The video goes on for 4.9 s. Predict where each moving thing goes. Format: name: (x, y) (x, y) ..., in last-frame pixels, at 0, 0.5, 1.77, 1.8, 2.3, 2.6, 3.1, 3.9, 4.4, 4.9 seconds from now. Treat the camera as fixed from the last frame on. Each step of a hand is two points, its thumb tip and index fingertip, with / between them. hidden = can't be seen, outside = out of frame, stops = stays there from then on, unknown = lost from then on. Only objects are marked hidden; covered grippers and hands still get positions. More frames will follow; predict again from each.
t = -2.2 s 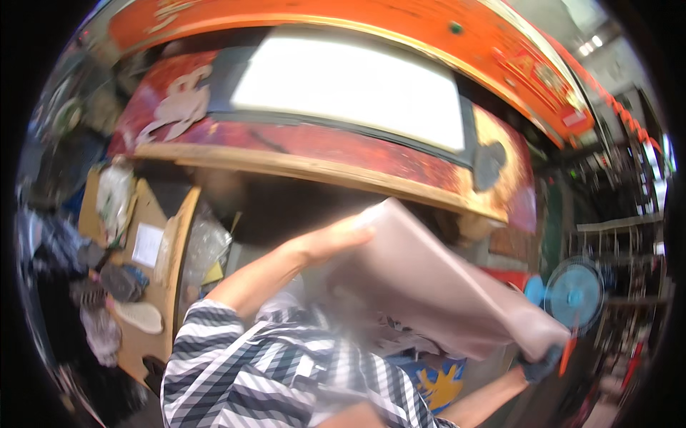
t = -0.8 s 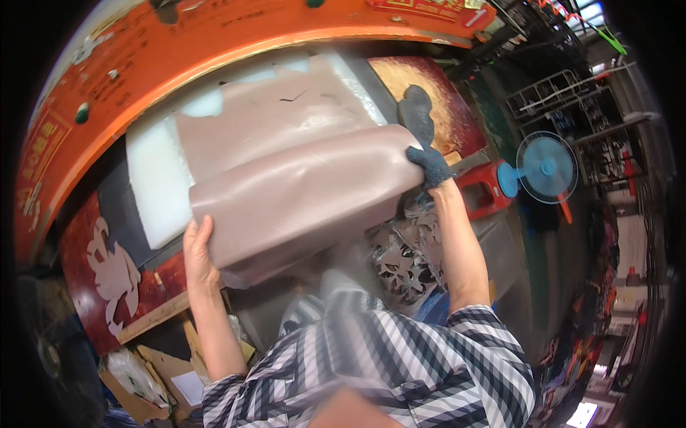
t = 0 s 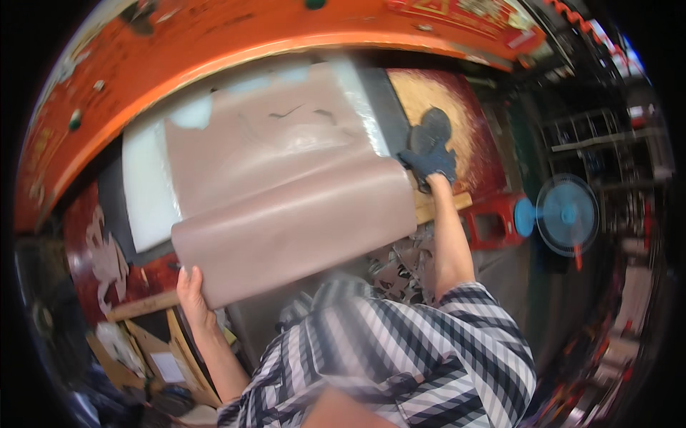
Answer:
large pinkish-brown leather sheet: (284, 193) (273, 191) (261, 202) (263, 202) (274, 189) (249, 192) (261, 173) (261, 162) (259, 157) (266, 174)
dark metal cutting die: (430, 139) (446, 136) (183, 169) (184, 168) (185, 156) (171, 145) (186, 132) (409, 117) (413, 136) (413, 136)
left hand: (196, 264)/(195, 251) (225, 264)/(226, 252) (219, 261)/(222, 247) (218, 263)/(222, 249) (200, 237)/(203, 226) (189, 209)/(191, 200) (198, 196)/(193, 193) (182, 195)/(181, 197) (186, 196)/(189, 210) (189, 215)/(197, 221)
right hand: (407, 156)/(447, 145) (456, 136)/(444, 127) (232, 194)/(208, 160) (233, 196)/(210, 162) (226, 201)/(206, 165) (209, 185)/(200, 146) (236, 149)/(231, 107) (399, 127)/(421, 109) (356, 124)/(356, 126) (374, 137)/(370, 141)

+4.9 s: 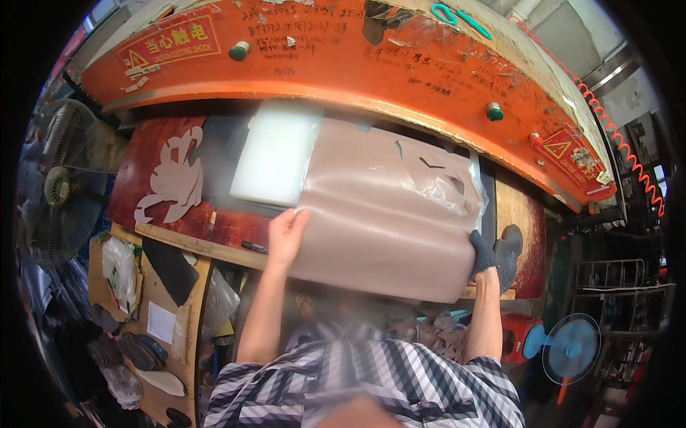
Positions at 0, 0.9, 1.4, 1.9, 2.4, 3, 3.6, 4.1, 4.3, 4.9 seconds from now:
large pinkish-brown leather sheet: (386, 219) (370, 204) (372, 180) (358, 184) (339, 182) (343, 180) (344, 179) (342, 178) (338, 177) (345, 181)
dark metal cutting die: (507, 255) (507, 255) (513, 245) (521, 223) (309, 84) (304, 82) (315, 81) (334, 99) (332, 99) hidden
sliding press table with white cutting board: (338, 203) (338, 203) (338, 203) (338, 203) (338, 203) (338, 203) (338, 203) (338, 203) (308, 169) (344, 170)
left hand: (305, 213)/(307, 223) (248, 198)/(241, 187) (229, 190)/(240, 179) (264, 209)/(253, 213) (278, 220)/(267, 226) (283, 234)/(268, 238) (276, 228)/(266, 229) (271, 221)/(265, 217) (269, 219)/(266, 220) (269, 193)/(256, 188)
right hand: (473, 232)/(464, 232) (455, 184)/(455, 193) (490, 251)/(521, 238) (522, 233)/(521, 213) (350, 152)/(356, 110) (336, 147)/(340, 113) (343, 138)/(354, 102) (372, 152)/(387, 148) (370, 145)/(386, 142) (491, 128)/(477, 134)

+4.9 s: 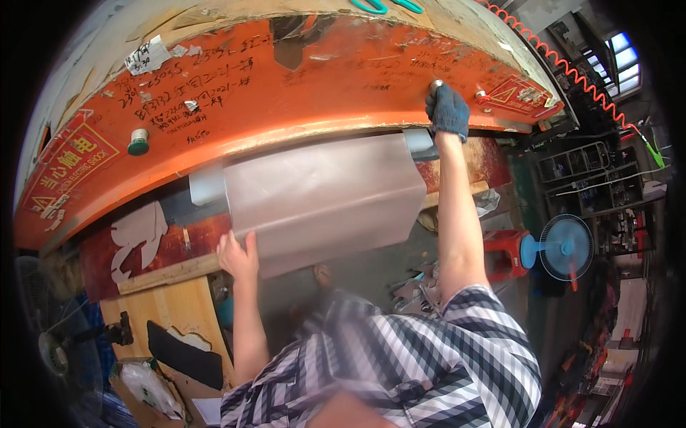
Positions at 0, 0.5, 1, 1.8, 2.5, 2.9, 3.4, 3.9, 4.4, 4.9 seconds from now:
large pinkish-brown leather sheet: (322, 187) (319, 188) (318, 190) (329, 238) (344, 268) (346, 277) stops
dark metal cutting die: hidden hidden hidden (285, 201) (312, 206) (366, 205) (346, 220) (351, 215) (332, 207) (292, 231)
cut leather shoe-upper piece: hidden hidden hidden hidden (305, 203) (353, 205) (326, 219) (324, 216) (184, 315) (125, 324)
sliding press table with white cutting board: (316, 177) (305, 164) (302, 168) (284, 239) (305, 285) (320, 286) stops
left hand: (251, 230)/(234, 230) (237, 202)/(218, 204) (238, 206)/(223, 203) (281, 297)/(271, 304) (299, 353)/(291, 354) (267, 335)/(264, 337) (381, 262)/(356, 258) (357, 259)/(349, 261) (190, 356)/(202, 357) (140, 350)/(147, 333)
right hand: (444, 92)/(430, 100) (412, 227)/(408, 233) (390, 234)/(386, 239) (300, 216)/(314, 163) (317, 195)/(309, 172) (380, 187)/(358, 180) (339, 209)/(321, 195) (334, 206)/(320, 190) (347, 184)/(331, 175) (313, 255)/(312, 202)

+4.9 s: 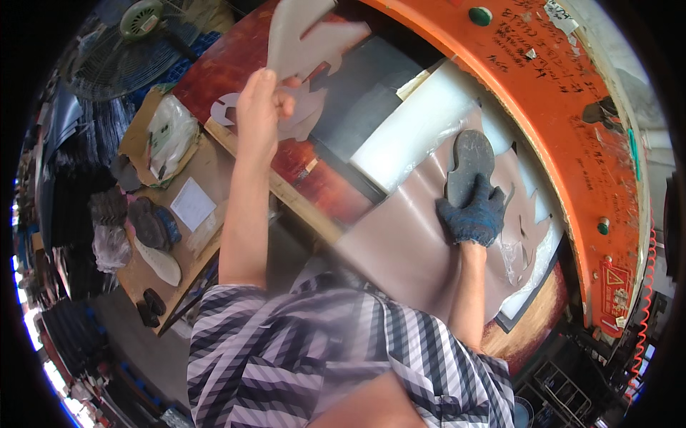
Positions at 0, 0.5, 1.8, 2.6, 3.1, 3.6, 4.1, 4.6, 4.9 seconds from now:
large pinkish-brown leather sheet: (423, 235) (423, 235) (454, 243) (450, 216) (450, 215) (448, 210) stops
dark metal cutting die: (469, 173) (471, 169) (508, 330) (518, 322) (524, 316) stops
cut leather shoe-upper piece: (305, 43) (315, 110) (346, 113) stops
left hand: (270, 73)/(292, 76) (314, 145)/(308, 152) (400, 198)/(399, 197) (464, 117)/(442, 113) (429, 134)/(408, 131) (439, 137)/(428, 111) (389, 179)/(391, 156) (371, 202)/(366, 181) (374, 188)/(367, 179)
right hand: (447, 204)/(486, 178) (442, 197)/(484, 165) (515, 317)/(521, 319) (551, 230)/(548, 237) (528, 242)/(528, 246) (538, 214)/(537, 223) (524, 240)/(538, 243) (527, 240)/(525, 245) (530, 239)/(527, 240)

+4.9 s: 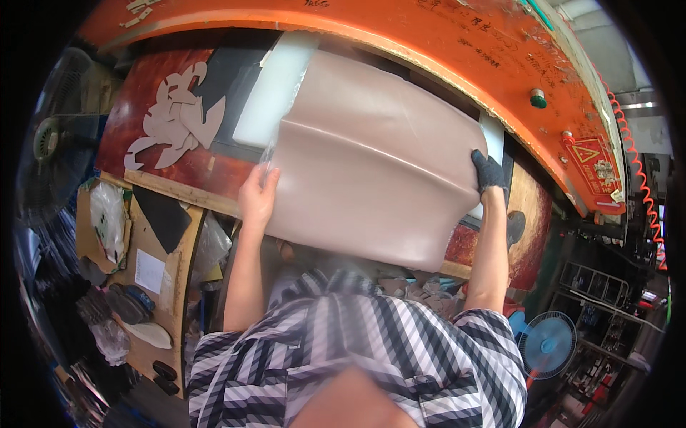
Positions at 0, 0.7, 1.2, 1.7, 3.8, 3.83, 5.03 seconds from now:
large pinkish-brown leather sheet: (375, 160) (379, 154) (366, 150) (352, 148) (344, 157) (343, 159) (413, 158)
left hand: (276, 172)/(270, 168) (280, 160)/(274, 162) (270, 126)/(269, 140) (250, 107)/(240, 119) (333, 219)/(339, 205) (325, 226)/(330, 210) (271, 98)/(299, 156)
right hand: (474, 151)/(473, 155) (475, 149)/(479, 156) (483, 153)/(476, 160) (453, 178)/(451, 189) (486, 114)/(490, 126) (484, 115)/(489, 126) (519, 168)/(515, 163)

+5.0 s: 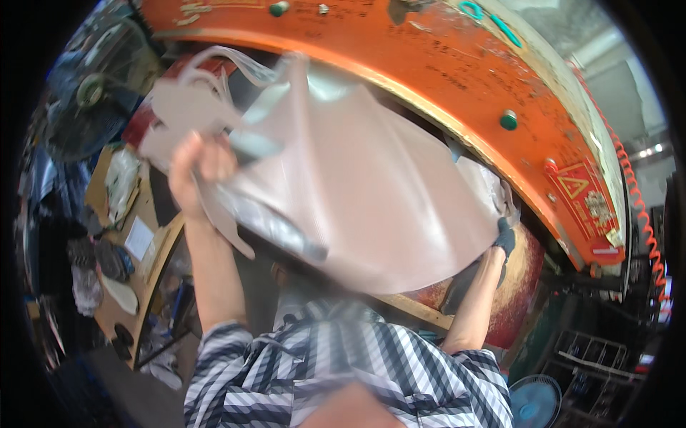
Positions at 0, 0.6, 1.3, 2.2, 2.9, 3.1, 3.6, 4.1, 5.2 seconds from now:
large pinkish-brown leather sheet: (348, 187) (346, 179) (355, 182) (341, 182) (341, 179) (340, 180) (340, 172) (327, 176) (338, 178)
dark metal cutting die: (463, 287) (463, 287) (479, 283) (496, 280) (412, 145) (413, 145) (414, 147) (415, 159) (416, 148)
left hand: (186, 129)/(198, 165) (215, 121)/(216, 132) (224, 187)/(203, 171) (309, 104)/(305, 85) (304, 101)/(300, 93) (302, 102)/(302, 93) (295, 129)/(296, 116) (340, 268)/(340, 259) (330, 263)/(325, 246)
right hand: (498, 213)/(495, 208) (476, 237)/(476, 240) (454, 283)/(485, 283) (492, 307)/(508, 277) (396, 154)/(419, 133) (397, 158)/(417, 136) (399, 166)/(415, 140) (405, 189)/(439, 164) (424, 178)/(441, 151)

